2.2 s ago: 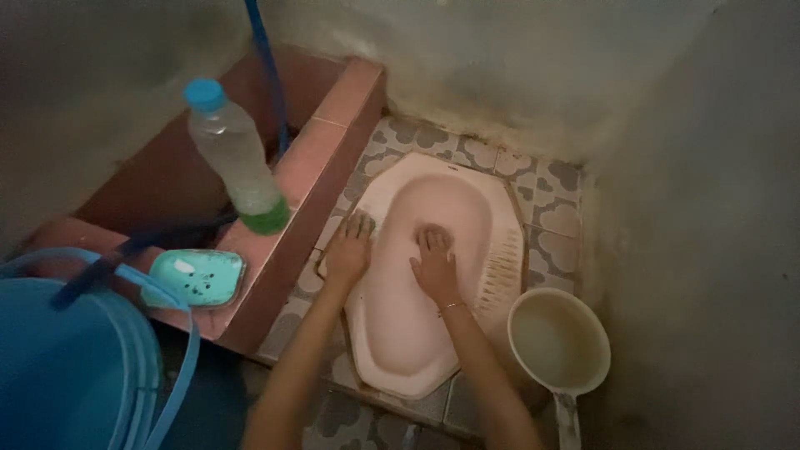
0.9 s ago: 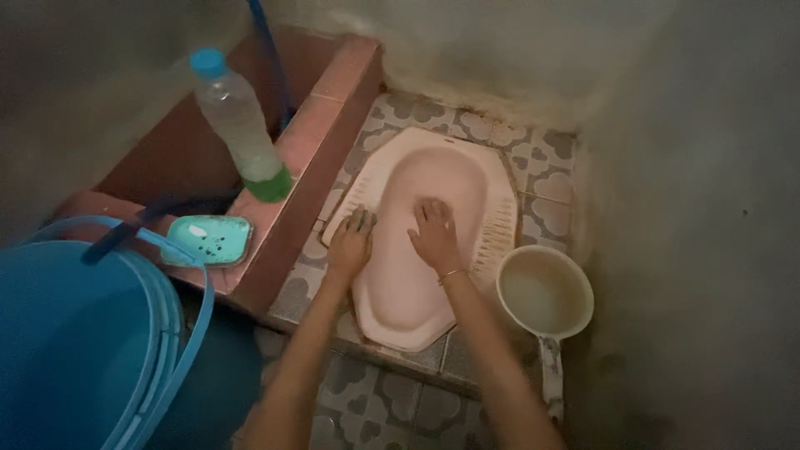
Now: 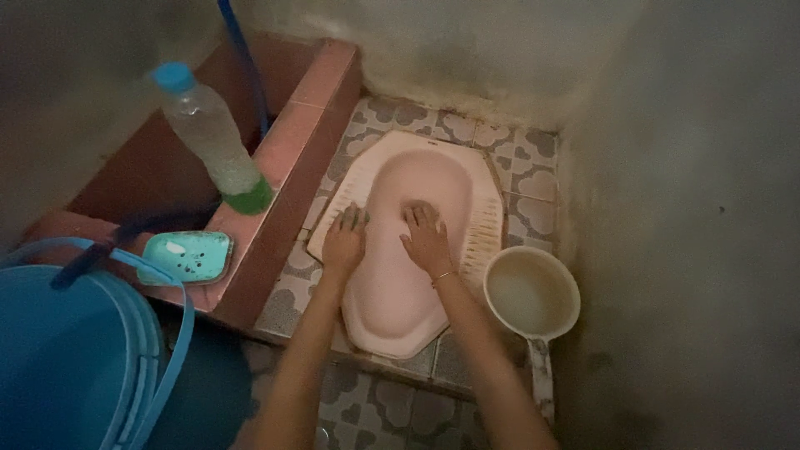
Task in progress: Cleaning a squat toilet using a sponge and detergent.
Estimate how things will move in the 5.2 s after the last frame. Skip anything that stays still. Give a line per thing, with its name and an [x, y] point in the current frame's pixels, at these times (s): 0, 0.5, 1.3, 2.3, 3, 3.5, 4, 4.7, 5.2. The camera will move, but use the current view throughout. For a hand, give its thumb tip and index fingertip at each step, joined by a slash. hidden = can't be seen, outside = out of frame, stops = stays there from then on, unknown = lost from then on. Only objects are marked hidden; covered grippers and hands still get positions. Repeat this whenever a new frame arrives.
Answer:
green sponge: [354, 221] [350, 243] [340, 216] [364, 171] [345, 216] [340, 248] [342, 239] [351, 198] [365, 178]
left hand: [363, 230]/[360, 209] [359, 252]/[358, 230] [350, 223]/[347, 204] [374, 180]/[373, 160] [352, 229]/[348, 204] [349, 261]/[346, 237] [353, 249]/[349, 226] [358, 209]/[358, 188] [371, 191]/[371, 169]

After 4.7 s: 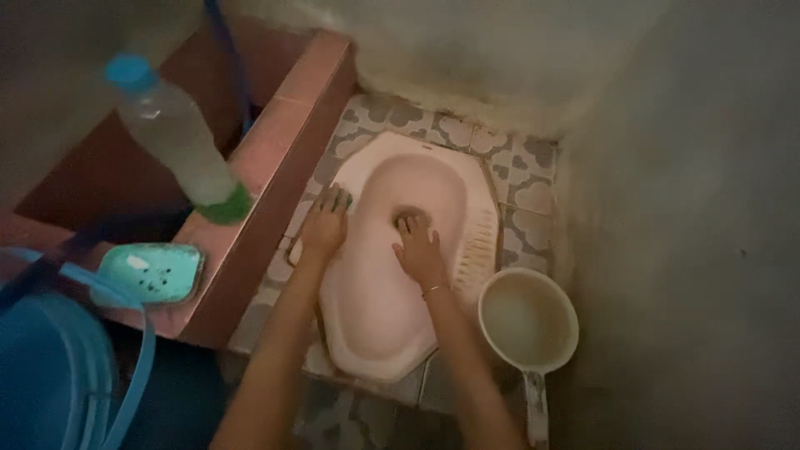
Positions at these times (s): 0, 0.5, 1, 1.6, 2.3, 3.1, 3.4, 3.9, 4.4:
green sponge: [336, 201] [352, 180] [348, 195] [331, 254] [308, 245] [325, 272] [317, 264] [310, 250] [328, 254]
left hand: [344, 212]/[344, 191] [358, 194]/[358, 172] [354, 207]/[355, 185] [335, 271]/[342, 243] [320, 257]/[315, 231] [330, 292]/[338, 265] [323, 286]/[329, 256] [317, 265]/[317, 238] [332, 273]/[343, 248]
right hand: [395, 245]/[403, 220] [386, 233]/[393, 209] [383, 238]/[388, 212] [374, 245]/[381, 217] [374, 254]/[377, 225] [373, 259]/[376, 230] stops

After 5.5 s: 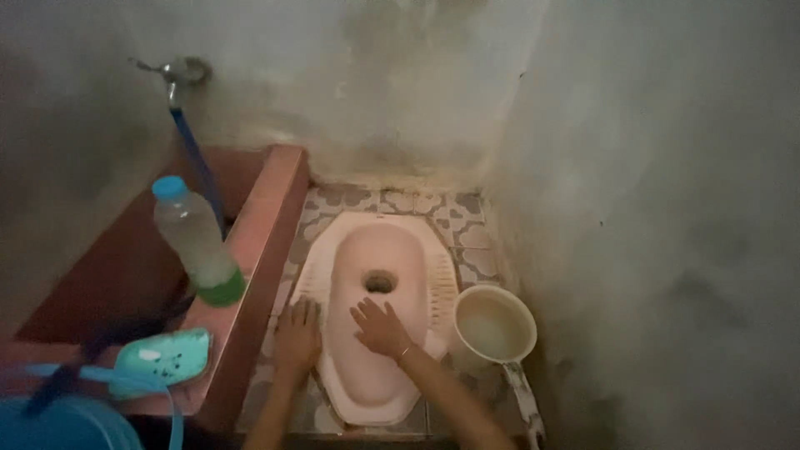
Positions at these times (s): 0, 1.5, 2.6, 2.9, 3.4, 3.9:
green sponge: [302, 315] [315, 273] [313, 299] [309, 317] [310, 313] [309, 287]
left hand: [316, 324]/[312, 300] [322, 275]/[314, 261] [320, 309]/[313, 288] [318, 329]/[308, 309] [321, 325]/[312, 303] [317, 294]/[311, 274]

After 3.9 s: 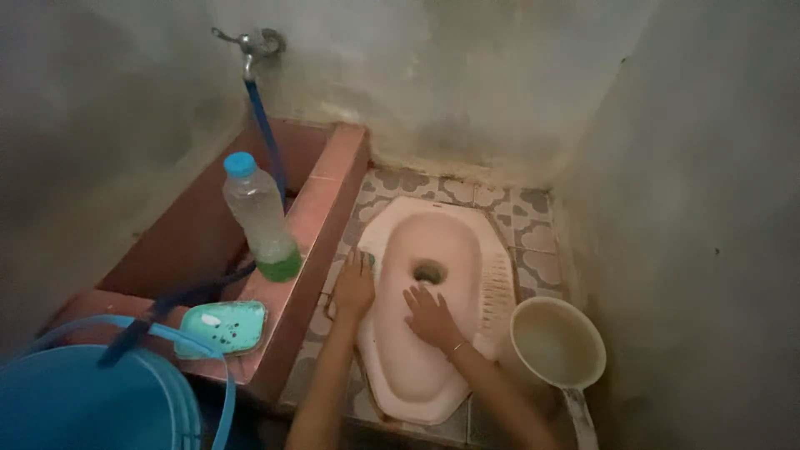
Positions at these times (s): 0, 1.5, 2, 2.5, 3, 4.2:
green sponge: [361, 264] [342, 302] [345, 292] [356, 273] [376, 225] [392, 231]
left hand: [368, 272]/[364, 251] [350, 307]/[347, 288] [356, 300]/[351, 281] [364, 280]/[361, 263] [380, 229]/[377, 215] [393, 242]/[394, 224]
right hand: [407, 321]/[406, 291] [406, 328]/[406, 298] [406, 329]/[405, 298] [403, 315]/[407, 287] [404, 291]/[408, 266] [402, 284]/[410, 260]

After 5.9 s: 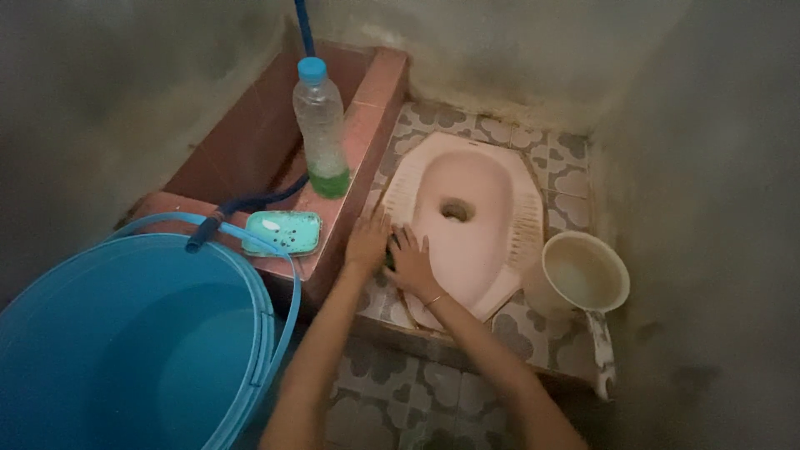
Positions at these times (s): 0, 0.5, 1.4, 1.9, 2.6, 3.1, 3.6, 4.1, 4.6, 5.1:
green sponge: [390, 251] [384, 259] [387, 262] [390, 246] [411, 230] [397, 218] [401, 226] [394, 205] [400, 208] [396, 213]
right hand: [382, 271]/[388, 233] [382, 262]/[387, 240] [375, 273]/[383, 226] [377, 263]/[378, 214] [396, 247]/[401, 218] [387, 226]/[389, 202] [387, 236]/[392, 210] [391, 221]/[384, 193] [396, 223]/[393, 201] [397, 232]/[388, 212]

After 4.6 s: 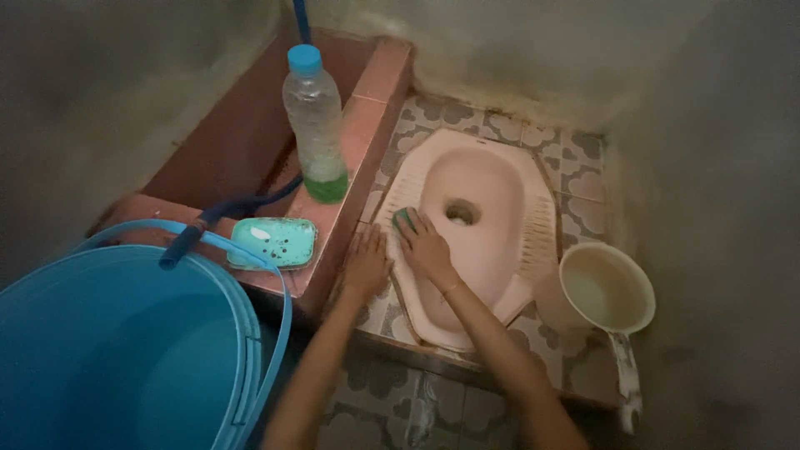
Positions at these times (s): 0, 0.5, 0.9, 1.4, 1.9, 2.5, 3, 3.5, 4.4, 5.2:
green sponge: [406, 224] [401, 229] [400, 246] [410, 238] [418, 246] [401, 216] [413, 252] [407, 217] [405, 196] [406, 258]
right hand: [402, 240]/[399, 215] [403, 249]/[393, 227] [402, 263]/[388, 247] [417, 253]/[400, 234] [420, 264]/[407, 245] [404, 233]/[390, 215] [404, 271]/[405, 243] [397, 229]/[398, 208] [399, 210]/[397, 186] [397, 272]/[404, 248]

